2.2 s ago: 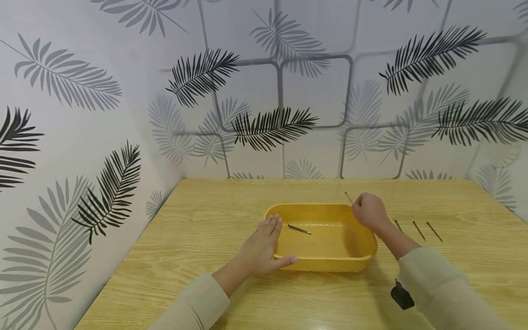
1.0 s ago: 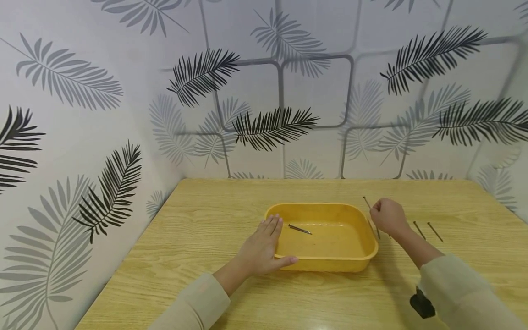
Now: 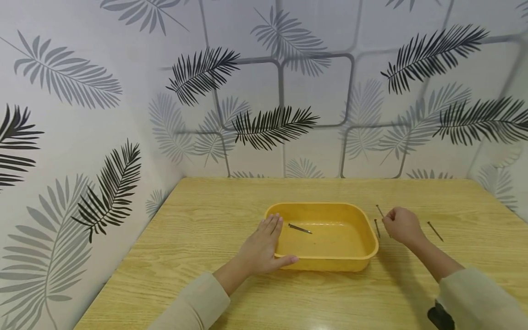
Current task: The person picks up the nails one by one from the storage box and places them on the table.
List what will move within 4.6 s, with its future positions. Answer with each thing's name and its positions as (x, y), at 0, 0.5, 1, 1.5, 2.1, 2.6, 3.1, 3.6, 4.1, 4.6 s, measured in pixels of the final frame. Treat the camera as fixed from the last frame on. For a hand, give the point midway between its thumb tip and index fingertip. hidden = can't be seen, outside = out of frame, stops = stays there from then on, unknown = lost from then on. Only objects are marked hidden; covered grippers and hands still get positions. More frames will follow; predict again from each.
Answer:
dark metal nail: (380, 212) (386, 215) (392, 220) (394, 229) (392, 241) (394, 248) (394, 250) stops
right hand: (378, 219) (386, 224) (393, 226) (395, 234) (395, 245) (395, 250) (394, 252) (393, 252) (393, 248) (386, 235)

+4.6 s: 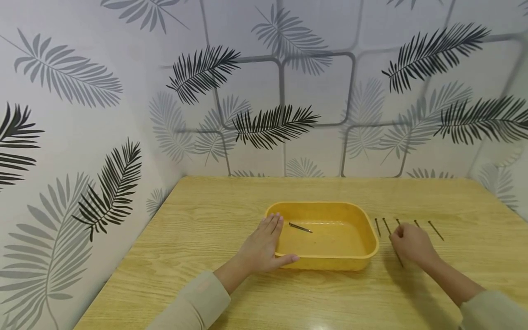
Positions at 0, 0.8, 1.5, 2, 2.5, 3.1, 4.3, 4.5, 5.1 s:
right hand: (386, 234) (369, 215) (346, 211) (334, 212) (326, 216) (317, 218) (306, 225) stops

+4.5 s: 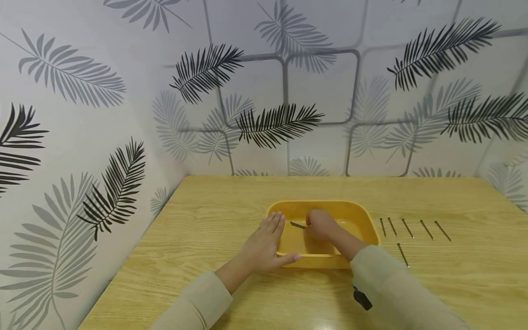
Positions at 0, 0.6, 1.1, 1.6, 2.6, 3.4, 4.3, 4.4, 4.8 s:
dark metal nail: (300, 225) (300, 225) (299, 225) (299, 226) (302, 219) (313, 204) (325, 197) (326, 197) (331, 195)
right hand: (309, 223) (309, 223) (308, 224) (308, 224) (312, 219) (319, 211) (331, 204) (332, 204) (337, 203)

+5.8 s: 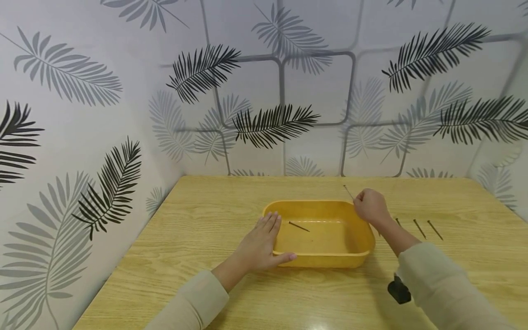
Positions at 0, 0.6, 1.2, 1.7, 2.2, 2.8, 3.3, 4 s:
dark metal nail: (349, 192) (358, 193) (365, 196) (372, 201) (380, 203) (386, 205) (393, 209) (399, 217)
right hand: (351, 200) (358, 202) (367, 205) (374, 209) (384, 212) (387, 213) (393, 217) (402, 225)

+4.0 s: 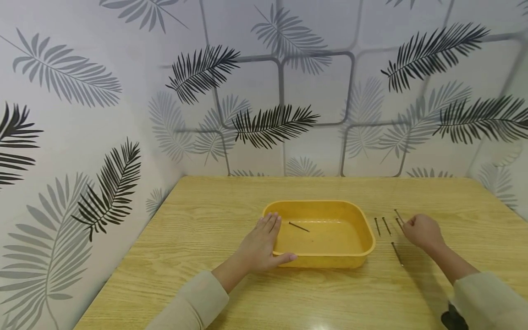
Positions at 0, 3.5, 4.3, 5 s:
dark metal nail: (399, 216) (414, 251) (417, 255) (417, 255)
right hand: (402, 225) (412, 254) (405, 231) (379, 215)

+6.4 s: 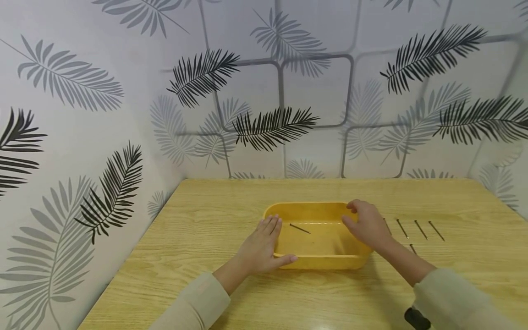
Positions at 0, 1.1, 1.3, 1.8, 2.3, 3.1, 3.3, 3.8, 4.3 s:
right hand: (339, 209) (323, 212) (322, 218) (313, 226) (306, 224) stops

